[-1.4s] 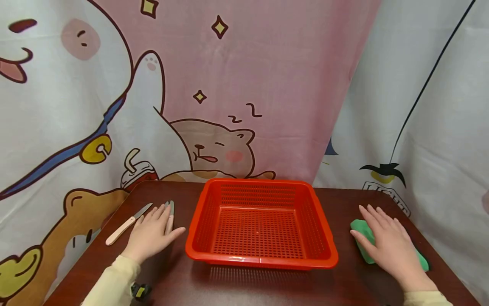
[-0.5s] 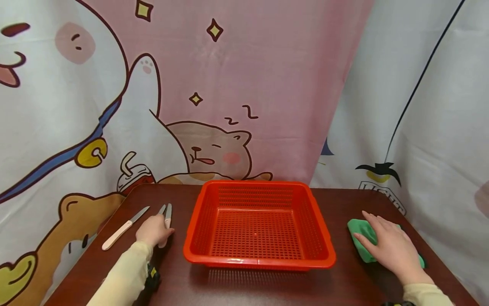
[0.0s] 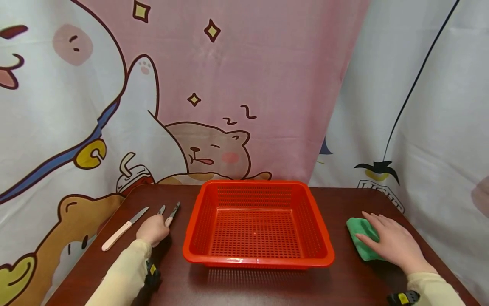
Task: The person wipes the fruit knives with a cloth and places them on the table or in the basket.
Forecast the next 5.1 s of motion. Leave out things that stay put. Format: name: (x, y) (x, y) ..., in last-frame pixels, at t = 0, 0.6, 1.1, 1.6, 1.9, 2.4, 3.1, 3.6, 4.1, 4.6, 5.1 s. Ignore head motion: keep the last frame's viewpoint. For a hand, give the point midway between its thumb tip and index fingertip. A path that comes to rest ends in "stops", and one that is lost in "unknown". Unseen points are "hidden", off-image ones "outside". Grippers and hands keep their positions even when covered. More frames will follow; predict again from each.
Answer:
fruit knife with pale handle: (169, 220) (162, 211) (172, 202) (187, 197) (200, 198) (219, 198) (237, 201) (241, 211) (247, 206) (248, 207) (244, 205)
green cloth: (364, 237) (364, 237) (365, 240) (364, 243) (364, 243) (360, 201) (269, 201) (256, 205) (268, 195) (280, 188) (289, 190)
left hand: (172, 229) (167, 217) (179, 209) (195, 205) (208, 204) (225, 204) (244, 205) (251, 208) stops
right hand: (365, 227) (368, 227) (363, 234) (362, 238) (366, 239) (364, 199) (276, 196) (260, 202) (273, 192) (285, 185) (293, 187)

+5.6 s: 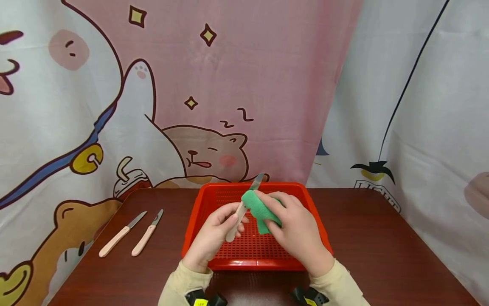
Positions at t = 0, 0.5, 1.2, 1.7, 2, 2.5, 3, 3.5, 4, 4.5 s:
fruit knife with pale handle: (241, 211) (242, 211) (246, 209) (244, 207) (240, 213) (241, 221) (248, 211) (249, 210) (239, 205) (231, 199)
green cloth: (261, 209) (259, 207) (279, 192) (277, 190) (263, 198) (259, 202) (271, 193) (283, 188) (290, 191) (290, 193)
left hand: (250, 212) (250, 212) (253, 214) (251, 213) (251, 211) (253, 214) (254, 215) (255, 216) (246, 210) (236, 204)
right hand: (266, 206) (264, 204) (284, 188) (282, 191) (266, 201) (260, 206) (273, 193) (287, 187) (295, 187) (296, 189)

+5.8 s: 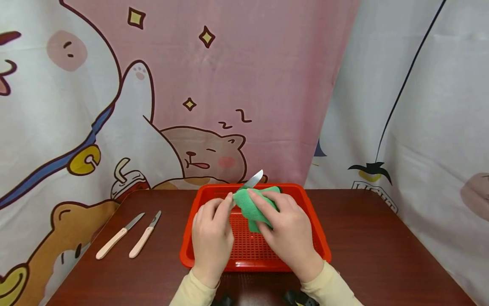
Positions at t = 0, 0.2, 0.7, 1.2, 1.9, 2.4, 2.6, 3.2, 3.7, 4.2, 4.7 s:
green cloth: (254, 206) (252, 206) (262, 195) (275, 191) (279, 193) (253, 207) (249, 209) (254, 201) (268, 193) (280, 188) (259, 202)
right hand: (259, 205) (256, 205) (269, 192) (280, 186) (284, 188) (258, 204) (254, 206) (259, 199) (273, 189) (285, 184) (264, 201)

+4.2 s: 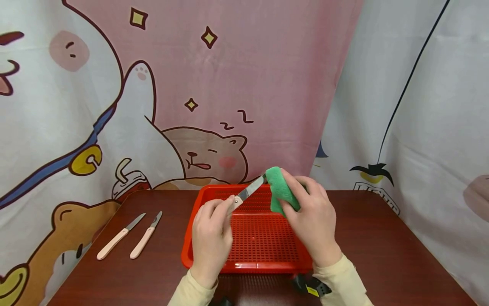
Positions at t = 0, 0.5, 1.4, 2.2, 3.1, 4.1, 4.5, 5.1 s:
fruit knife with pale handle: (237, 202) (235, 201) (235, 207) (240, 205) (235, 205) (254, 197) (255, 203) (253, 212)
green cloth: (282, 190) (261, 203) (253, 207) (277, 197) (323, 197) (327, 198) (333, 197) (336, 197)
left hand: (239, 204) (236, 204) (241, 208) (242, 207) (235, 210) (259, 199) (259, 206) (256, 216)
right hand: (287, 185) (266, 202) (256, 206) (283, 193) (329, 192) (332, 194) (338, 193) (341, 193)

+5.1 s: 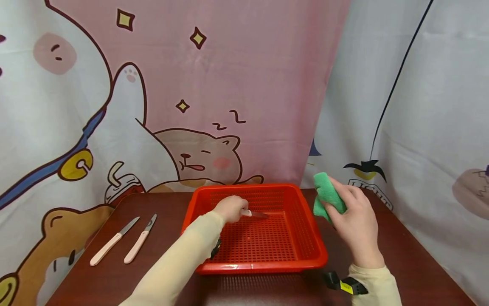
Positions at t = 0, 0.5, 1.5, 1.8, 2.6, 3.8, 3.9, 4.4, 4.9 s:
left hand: (250, 216) (247, 218) (257, 202) (247, 191) (182, 203) (148, 243) (147, 243) (146, 239) (144, 238)

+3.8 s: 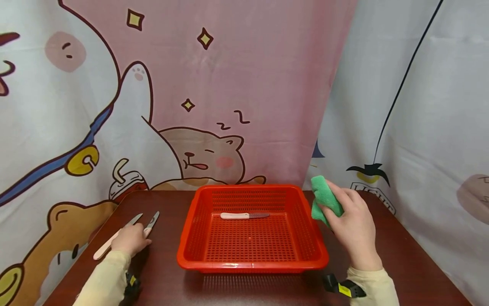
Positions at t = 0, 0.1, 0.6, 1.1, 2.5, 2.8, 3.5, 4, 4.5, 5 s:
fruit knife with pale handle: (147, 231) (147, 231) (147, 230) (146, 228) (172, 195) (178, 193) (210, 202) (233, 205) (237, 214) (240, 209)
green cloth: (325, 199) (326, 199) (326, 198) (326, 198) (324, 199) (320, 199) (284, 207) (263, 213) (254, 212) (261, 201)
left hand: (151, 240) (150, 240) (149, 236) (147, 235) (175, 199) (183, 198) (218, 207) (242, 208) (247, 215) (249, 214)
right hand: (331, 195) (330, 195) (331, 194) (331, 195) (328, 195) (324, 195) (290, 204) (268, 210) (259, 209) (267, 198)

